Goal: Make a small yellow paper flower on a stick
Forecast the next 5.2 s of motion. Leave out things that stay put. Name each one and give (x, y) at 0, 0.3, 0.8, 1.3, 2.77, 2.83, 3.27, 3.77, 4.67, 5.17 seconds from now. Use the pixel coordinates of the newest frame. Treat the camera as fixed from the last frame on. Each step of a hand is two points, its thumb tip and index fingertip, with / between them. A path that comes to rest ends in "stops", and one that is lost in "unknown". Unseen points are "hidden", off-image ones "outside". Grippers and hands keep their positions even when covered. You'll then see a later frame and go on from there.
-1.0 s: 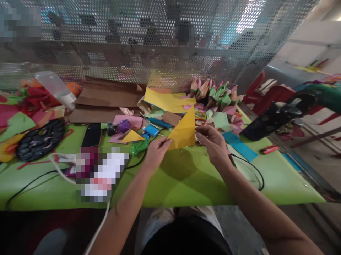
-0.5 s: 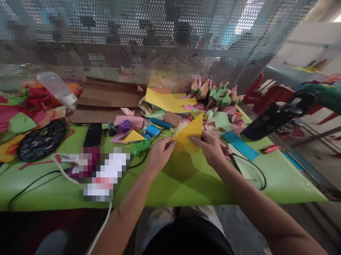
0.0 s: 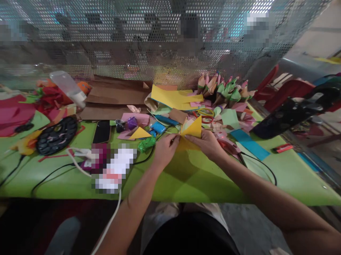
yellow folded paper: (190, 132) (183, 132) (186, 134) (188, 131) (191, 131) (191, 131) (191, 135) (186, 136) (191, 143) (190, 140)
left hand: (178, 137)/(181, 139) (172, 134)/(175, 135) (173, 134)/(174, 138) (179, 135)/(180, 131) (182, 137)/(182, 131) (182, 137)/(182, 132) (181, 138)/(181, 133) (170, 137)/(175, 131) (177, 139)/(181, 134) (175, 137)/(172, 130)
right hand: (183, 137)/(183, 137) (180, 134)/(183, 135) (179, 139)/(181, 140) (180, 135)/(182, 140) (179, 139)/(180, 137) (179, 139)/(180, 138) (177, 142)/(178, 141) (198, 126)/(200, 131) (188, 134)/(190, 136) (192, 131)/(193, 133)

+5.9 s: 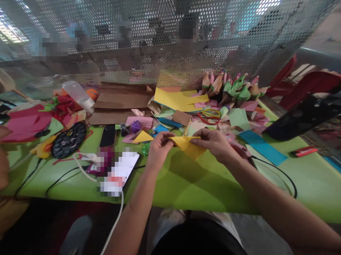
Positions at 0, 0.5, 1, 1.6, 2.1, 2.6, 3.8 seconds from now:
yellow folded paper: (189, 145) (192, 152) (193, 153) (194, 154) (194, 153) (194, 153) (183, 144)
left hand: (176, 140)/(174, 137) (176, 142)/(176, 136) (182, 145)/(180, 136) (182, 144)/(182, 137) (182, 143)/(181, 137) (181, 142)/(180, 141) (182, 139)/(177, 142)
right hand: (189, 140)/(193, 141) (187, 142)/(186, 134) (183, 143)/(186, 142) (185, 140)/(187, 142) (184, 141)/(186, 141) (182, 140)/(187, 144) (184, 141)/(180, 140)

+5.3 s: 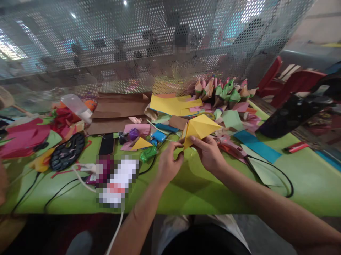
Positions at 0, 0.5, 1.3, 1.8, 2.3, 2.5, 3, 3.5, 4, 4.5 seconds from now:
yellow folded paper: (198, 129) (196, 129) (197, 130) (196, 130) (195, 131) (194, 130) (190, 134) (189, 148) (192, 150) (192, 155)
left hand: (182, 153)/(183, 147) (185, 148)/(187, 140) (186, 148)/(186, 140) (187, 148)/(186, 140) (187, 148)/(185, 140) (186, 148)/(184, 140) (175, 147)/(177, 139) (174, 150)/(180, 137) (175, 150)/(183, 138) (181, 149)/(184, 152)
right hand: (190, 138)/(190, 137) (184, 143)/(185, 141) (182, 145)/(184, 142) (180, 144)/(184, 142) (180, 144)/(182, 142) (180, 144)/(182, 143) (185, 141)/(188, 133) (186, 143)/(186, 142) (189, 142)/(189, 142) (186, 146)/(187, 146)

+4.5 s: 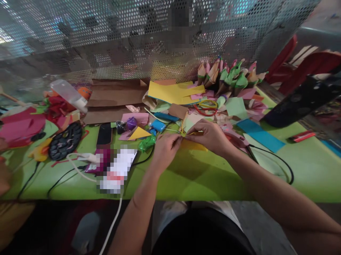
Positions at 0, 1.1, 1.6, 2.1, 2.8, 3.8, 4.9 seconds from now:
yellow folded paper: (191, 145) (192, 142) (191, 147) (194, 136) hidden (190, 121) (195, 137)
right hand: (185, 136)/(186, 136) (186, 134)/(188, 134) (187, 137)/(189, 140) (143, 178)/(142, 179) (153, 152)/(150, 149) (208, 114)/(204, 103) (197, 126)/(189, 126)

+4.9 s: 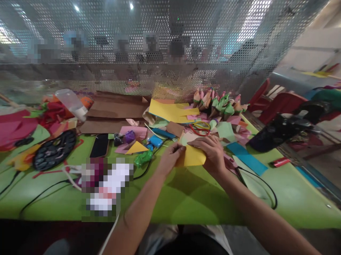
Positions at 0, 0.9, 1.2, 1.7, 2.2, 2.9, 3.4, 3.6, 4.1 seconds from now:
yellow folded paper: (192, 156) (188, 152) (189, 152) (185, 146) (189, 142) (186, 151) (185, 154) (183, 151) (179, 149)
left hand: (187, 147)/(184, 151) (182, 143)/(181, 144) (182, 144)/(182, 143) (177, 143)/(180, 140) (184, 148)/(187, 143) (183, 148)/(187, 144) (182, 145)/(184, 144) (177, 140)/(176, 141) (174, 138)/(171, 141)
right hand: (194, 146)/(187, 146) (191, 152)/(183, 145) (192, 152)/(182, 144) (184, 158)/(181, 142) (190, 146)/(187, 146) (188, 146)/(186, 147) (187, 147)/(184, 149) (194, 143)/(191, 145) (193, 144)/(192, 142)

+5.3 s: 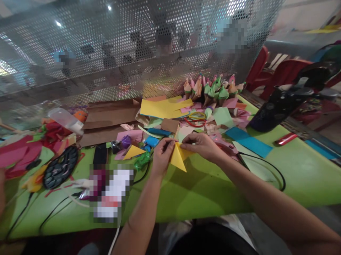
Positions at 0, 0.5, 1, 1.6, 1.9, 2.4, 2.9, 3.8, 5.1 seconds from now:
yellow folded paper: (178, 155) (182, 157) (183, 156) (176, 148) (176, 148) (179, 149) (181, 147) (174, 149) (175, 150)
left hand: (174, 141)/(176, 142) (179, 142)/(179, 144) (181, 143)/(179, 144) (170, 138)/(166, 143) (169, 139)/(166, 142) (171, 143)/(175, 139) (173, 142)/(172, 142) (168, 138)/(165, 144) (168, 139)/(166, 145)
right hand: (179, 145)/(182, 148) (181, 148)/(183, 149) (182, 149)/(185, 149) (181, 142)/(185, 144) (183, 138)/(187, 145) (186, 134)/(189, 135) (193, 133)/(186, 128) (187, 140)/(186, 140) (184, 140)/(188, 142)

